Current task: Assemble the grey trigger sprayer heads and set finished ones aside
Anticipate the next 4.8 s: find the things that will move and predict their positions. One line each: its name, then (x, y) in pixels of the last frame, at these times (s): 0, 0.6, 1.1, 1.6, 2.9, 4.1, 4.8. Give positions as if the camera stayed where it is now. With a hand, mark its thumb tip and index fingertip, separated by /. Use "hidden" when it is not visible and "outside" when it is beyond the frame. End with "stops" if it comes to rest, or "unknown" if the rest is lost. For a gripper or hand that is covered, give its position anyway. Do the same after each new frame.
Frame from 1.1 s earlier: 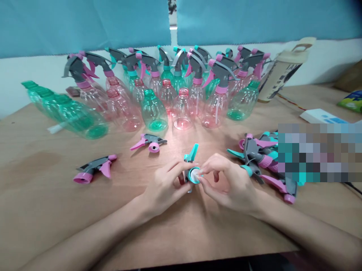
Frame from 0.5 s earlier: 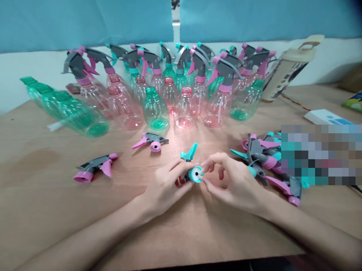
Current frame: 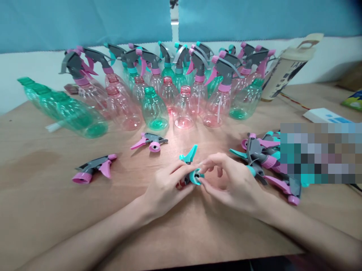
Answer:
grey and teal trigger sprayer head: (191, 169) (191, 169) (193, 168) (193, 167) (272, 136) hidden hidden
left hand: (191, 180)/(200, 169) (192, 180)/(200, 170) (193, 177)/(201, 168) (192, 177)/(202, 167) (259, 154)/(281, 145) (255, 167)/(249, 140) (242, 188)/(240, 157)
right hand: (205, 179)/(204, 169) (204, 181)/(203, 170) (206, 176)/(203, 171) (201, 179)/(203, 172) (331, 248)/(314, 215) (267, 158)/(274, 133) (243, 168)/(245, 142)

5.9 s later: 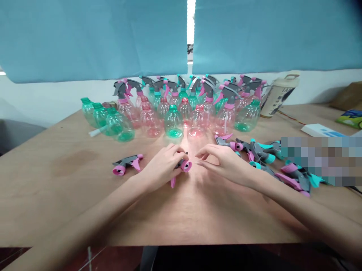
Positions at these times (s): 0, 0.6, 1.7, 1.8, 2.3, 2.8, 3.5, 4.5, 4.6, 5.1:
left hand: (184, 166)/(187, 163) (185, 164)/(183, 158) (184, 166)/(183, 160) (184, 165)/(183, 160) (183, 165)/(181, 159) (181, 164)/(180, 156) (185, 166)/(184, 157) (185, 168)/(186, 159) (186, 169)/(187, 160) (181, 162)/(179, 154)
right hand: (200, 162)/(197, 161) (192, 164)/(195, 169) (186, 160)/(182, 164) (185, 162)/(184, 165) (187, 172)/(193, 177) (187, 164)/(191, 172) (188, 163)/(189, 165) (193, 162)/(202, 167) (194, 162)/(200, 166) (191, 156)/(197, 158)

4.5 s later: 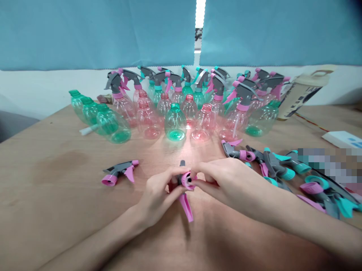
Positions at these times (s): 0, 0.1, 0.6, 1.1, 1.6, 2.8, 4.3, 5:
grey and pink trigger sprayer head: (186, 184) (186, 185) (179, 174) (185, 184) (187, 186) (185, 185) (195, 193) (276, 157)
left hand: (188, 185)/(190, 174) (188, 186)/(190, 175) (183, 176)/(181, 165) (189, 185)/(187, 173) (190, 187)/(189, 176) (189, 187)/(186, 177) (193, 193)/(197, 187) (286, 160)/(274, 151)
right hand: (197, 180)/(209, 188) (199, 179)/(207, 186) (196, 176)/(204, 178) (198, 172)/(210, 182) (196, 180)/(206, 190) (197, 179)/(203, 186) (207, 191)/(208, 192) (323, 212)/(312, 187)

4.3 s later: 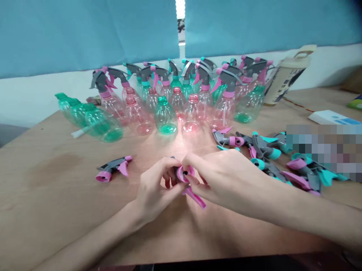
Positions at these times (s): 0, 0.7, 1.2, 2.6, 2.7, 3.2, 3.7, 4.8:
grey and pink trigger sprayer head: (183, 178) (258, 138) (244, 145) hidden hidden hidden hidden (234, 151)
grey and pink trigger sprayer head: (114, 166) (114, 166) (114, 166) (117, 179) (128, 180) (163, 176) (189, 166) (188, 164)
left hand: (182, 179)/(184, 173) (267, 140)/(256, 133) (243, 155)/(242, 143) (110, 187)/(122, 181) (120, 191)/(134, 183) (173, 190)/(173, 182) (199, 173)/(196, 165) (196, 174)/(193, 166)
right hand: (194, 174)/(195, 176) (298, 181)/(291, 161) (273, 174)/(272, 162) (203, 177)/(202, 173) (198, 177)/(198, 173) (201, 177)/(199, 173) (202, 168)/(199, 170) (196, 185)/(189, 169)

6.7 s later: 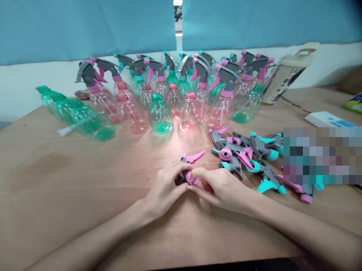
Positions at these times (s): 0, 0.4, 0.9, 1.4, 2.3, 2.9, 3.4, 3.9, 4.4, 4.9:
right hand: (194, 188)/(191, 184) (191, 185)/(194, 189) (194, 181)/(195, 190) (199, 177)/(199, 187) (200, 178)/(204, 187) (201, 175)/(197, 180) (202, 178)/(197, 176) (202, 180)/(198, 178) (198, 183)/(195, 180) (200, 183)/(195, 178)

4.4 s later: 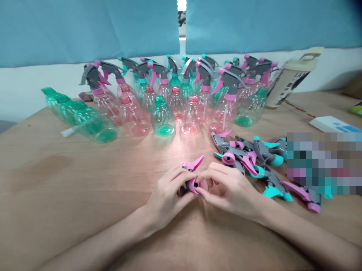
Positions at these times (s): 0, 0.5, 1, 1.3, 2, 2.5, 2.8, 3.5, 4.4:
grey and pink trigger sprayer head: (192, 179) (191, 180) (192, 181) (196, 185) (249, 155) (247, 158) (246, 158) (229, 157) (220, 155)
pile of grey trigger sprayer heads: (262, 165) (262, 165) (262, 165) (262, 165) (262, 165) (262, 165) (257, 160) (241, 161) (241, 159)
left hand: (197, 188)/(201, 180) (198, 190)/(201, 178) (194, 188)/(198, 184) (200, 194)/(205, 190) (253, 159)/(263, 147) (254, 171)/(259, 155) (257, 173)/(254, 150) (229, 167)/(229, 151) (216, 166)/(210, 149)
right hand: (201, 188)/(198, 185) (203, 188)/(198, 183) (200, 189)/(197, 186) (205, 195)/(204, 193) (323, 213)/(319, 205) (295, 203)/(299, 165) (270, 183)/(270, 146) (254, 177)/(250, 148) (243, 202)/(239, 159)

